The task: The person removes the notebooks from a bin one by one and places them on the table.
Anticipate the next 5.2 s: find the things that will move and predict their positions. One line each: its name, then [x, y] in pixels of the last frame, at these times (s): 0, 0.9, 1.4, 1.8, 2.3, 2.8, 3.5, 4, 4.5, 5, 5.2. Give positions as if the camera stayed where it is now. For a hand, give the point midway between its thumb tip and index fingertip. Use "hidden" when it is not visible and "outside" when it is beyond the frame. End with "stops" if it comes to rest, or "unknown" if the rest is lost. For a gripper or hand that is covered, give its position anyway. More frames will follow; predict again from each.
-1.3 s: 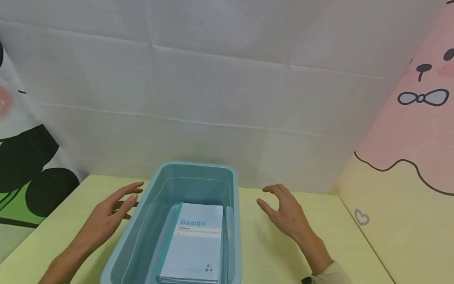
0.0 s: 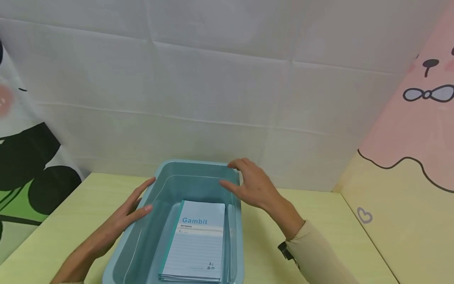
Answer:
light blue Gambit notebook: [195, 237] [195, 237] [195, 237] [195, 237] [195, 237] [195, 237] [196, 244] [196, 243] [194, 237] [195, 220] [197, 212]
right hand: [218, 175] [191, 162] [184, 154] [172, 153] [179, 179] [174, 203] [173, 219] [173, 221] [172, 211] [179, 185] [182, 179]

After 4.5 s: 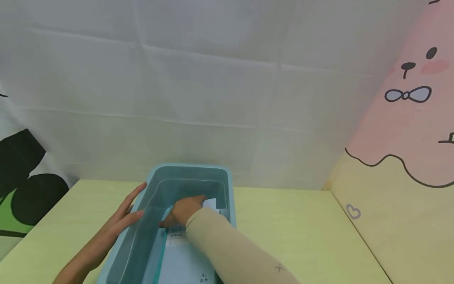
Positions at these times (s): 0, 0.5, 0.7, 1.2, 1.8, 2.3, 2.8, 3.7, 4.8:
light blue Gambit notebook: [189, 241] [190, 223] [191, 215] [204, 195] [248, 196] [297, 211] [316, 223] stops
right hand: [165, 215] [172, 189] [175, 183] [189, 159] [220, 164] [266, 178] [285, 190] [281, 198] [270, 175]

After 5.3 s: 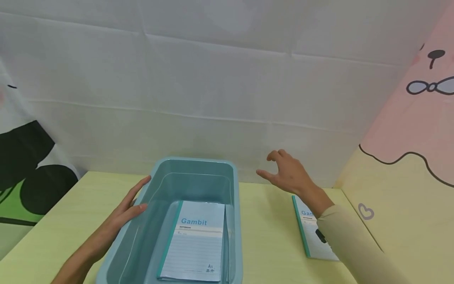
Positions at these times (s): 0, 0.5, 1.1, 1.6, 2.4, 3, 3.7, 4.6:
right hand: [257, 166] [236, 161] [212, 162] [195, 161] [170, 154] [171, 174] [174, 196] [171, 222]

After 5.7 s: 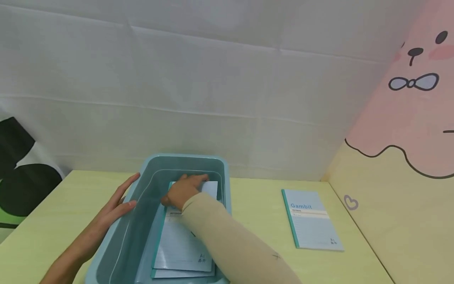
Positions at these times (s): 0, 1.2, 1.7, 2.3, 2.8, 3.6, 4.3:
light blue Gambit notebook: [187, 225] [184, 192] [188, 178] [230, 180] [262, 189] [265, 213] [260, 215]
right hand: [166, 190] [161, 154] [170, 135] [210, 136] [239, 153] [236, 181] [231, 188]

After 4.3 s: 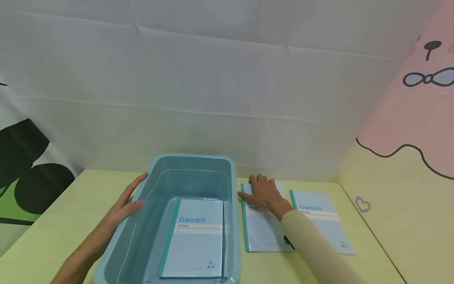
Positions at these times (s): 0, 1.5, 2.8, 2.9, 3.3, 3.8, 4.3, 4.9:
right hand: [238, 188] [231, 162] [197, 146] [193, 145] [179, 143] [163, 145] [167, 163] [164, 186]

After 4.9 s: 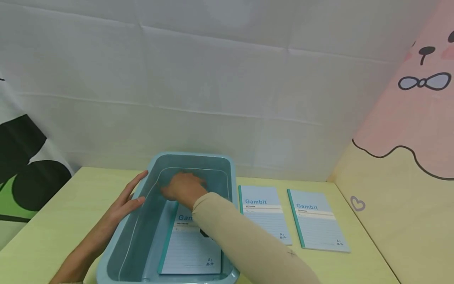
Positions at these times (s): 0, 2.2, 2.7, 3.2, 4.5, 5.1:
light blue Gambit notebook: [193, 234] hidden [193, 212] [195, 198] [222, 190] [263, 190]

